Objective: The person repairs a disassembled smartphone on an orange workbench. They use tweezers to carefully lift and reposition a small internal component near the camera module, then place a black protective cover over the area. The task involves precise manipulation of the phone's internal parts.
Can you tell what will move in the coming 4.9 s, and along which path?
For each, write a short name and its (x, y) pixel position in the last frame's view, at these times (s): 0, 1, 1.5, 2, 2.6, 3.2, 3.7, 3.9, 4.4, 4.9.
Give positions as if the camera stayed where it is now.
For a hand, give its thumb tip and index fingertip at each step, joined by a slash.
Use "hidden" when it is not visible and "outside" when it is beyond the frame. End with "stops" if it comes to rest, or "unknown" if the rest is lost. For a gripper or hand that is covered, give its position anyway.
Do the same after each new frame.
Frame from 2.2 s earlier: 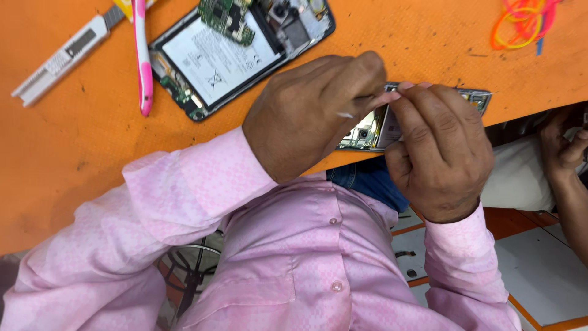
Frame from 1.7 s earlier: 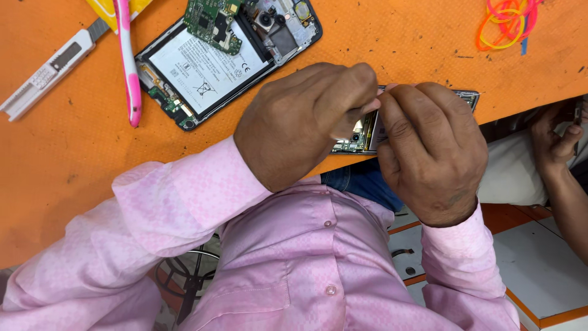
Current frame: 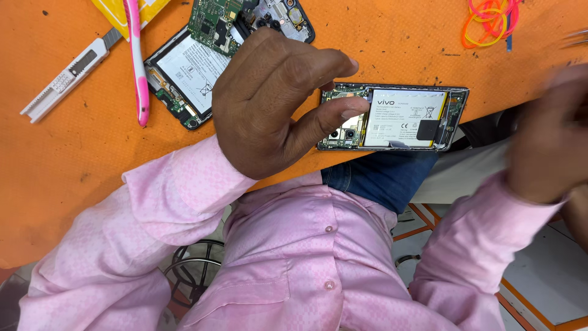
opened vivo smartphone: (391, 118) (391, 118) (391, 118) (391, 118) (380, 116) (383, 123) (423, 90) (418, 95) (421, 103) (424, 105)
left hand: (360, 105)/(344, 65) (349, 106)/(333, 63) (349, 103)/(332, 64) (348, 100)/(334, 63) (350, 100)/(334, 64) (347, 102)/(332, 61) (379, 136)/(363, 64) (383, 122)/(380, 83) (386, 136)/(384, 95) (386, 138)/(387, 100)

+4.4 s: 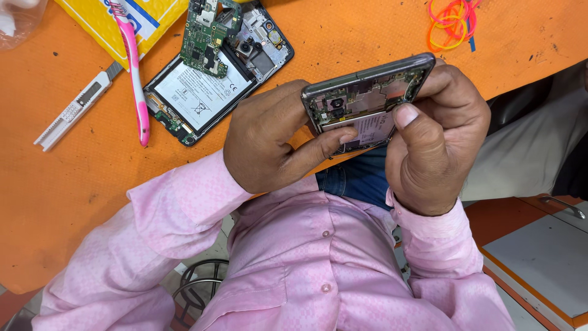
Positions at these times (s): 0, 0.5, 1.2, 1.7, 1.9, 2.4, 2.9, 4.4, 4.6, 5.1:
opened vivo smartphone: (363, 110) (366, 112) (365, 112) (362, 107) (358, 101) (366, 98) (377, 111) (377, 119) (379, 120) (369, 111)
left hand: (351, 142)/(342, 106) (351, 144)/(345, 110) (350, 144)/(342, 112) (349, 139)/(344, 100) (344, 132)/(337, 96) (345, 115)/(340, 86) (351, 132)/(350, 92) (349, 141)/(349, 103) (349, 142)/(349, 105) (346, 130)/(341, 95)
right hand: (407, 109)/(404, 103) (408, 111)/(408, 110) (403, 110)/(395, 108) (408, 100)/(395, 92) (417, 105)/(402, 64) (406, 118)/(401, 89) (405, 110)/(401, 98) (402, 122)/(403, 106) (403, 122)/(406, 109) (404, 117)/(394, 98)

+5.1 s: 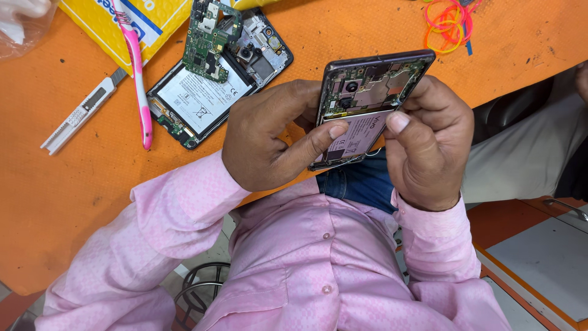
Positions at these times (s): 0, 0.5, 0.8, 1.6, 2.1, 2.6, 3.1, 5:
opened vivo smartphone: (363, 112) (368, 118) (354, 99) (382, 109) stops
left hand: (340, 131)/(334, 96) (341, 140)/(339, 105) (333, 124)/(324, 89) (315, 99)/(283, 73) (313, 85)/(291, 72) (315, 80)/(293, 67) (316, 80)/(297, 68) (328, 90)/(307, 78)
right hand: (397, 117)/(387, 100) (394, 116)/(386, 104) (356, 131)/(389, 66) (395, 146)/(378, 75) (362, 155)/(364, 90) (344, 151)/(358, 86) (357, 152)/(378, 99) unknown

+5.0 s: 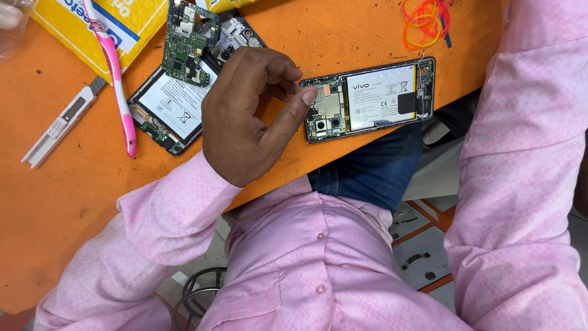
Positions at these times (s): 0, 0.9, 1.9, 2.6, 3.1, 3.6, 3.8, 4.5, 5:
black protective motherboard cover: hidden hidden (358, 106) (346, 99) (349, 108) (358, 106) (336, 116) (324, 121) (323, 117)
left hand: (312, 91)/(291, 81) (311, 94)/(291, 83) (341, 153)/(328, 85) (330, 139)/(319, 92) (330, 144)/(323, 103) (315, 123)/(305, 76) (300, 104)/(297, 81) (310, 126)/(306, 108) (308, 126)/(304, 109)

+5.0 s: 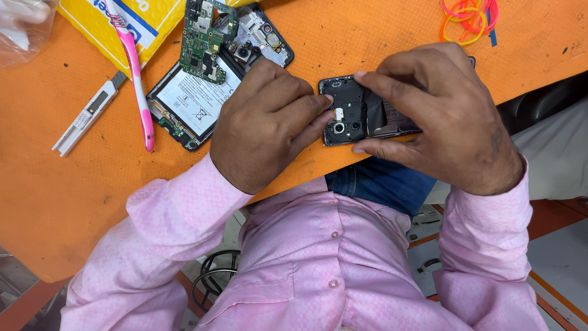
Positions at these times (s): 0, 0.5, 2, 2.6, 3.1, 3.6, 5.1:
opened vivo smartphone: (395, 104) (395, 104) (395, 104) (395, 104) (395, 104) (395, 104) (355, 120)
left hand: (329, 118)/(325, 101) (325, 117)/(324, 86) (320, 113)/(320, 87) (319, 116)/(320, 87) (316, 117)/(318, 91) (322, 117)/(321, 97) (369, 164)/(365, 164)
right hand: (365, 151)/(364, 80) (354, 151)/(358, 83) (366, 159)/(352, 136) (353, 168)/(338, 142) (346, 169)/(337, 140) (405, 144)/(425, 102) (387, 195)/(442, 115)

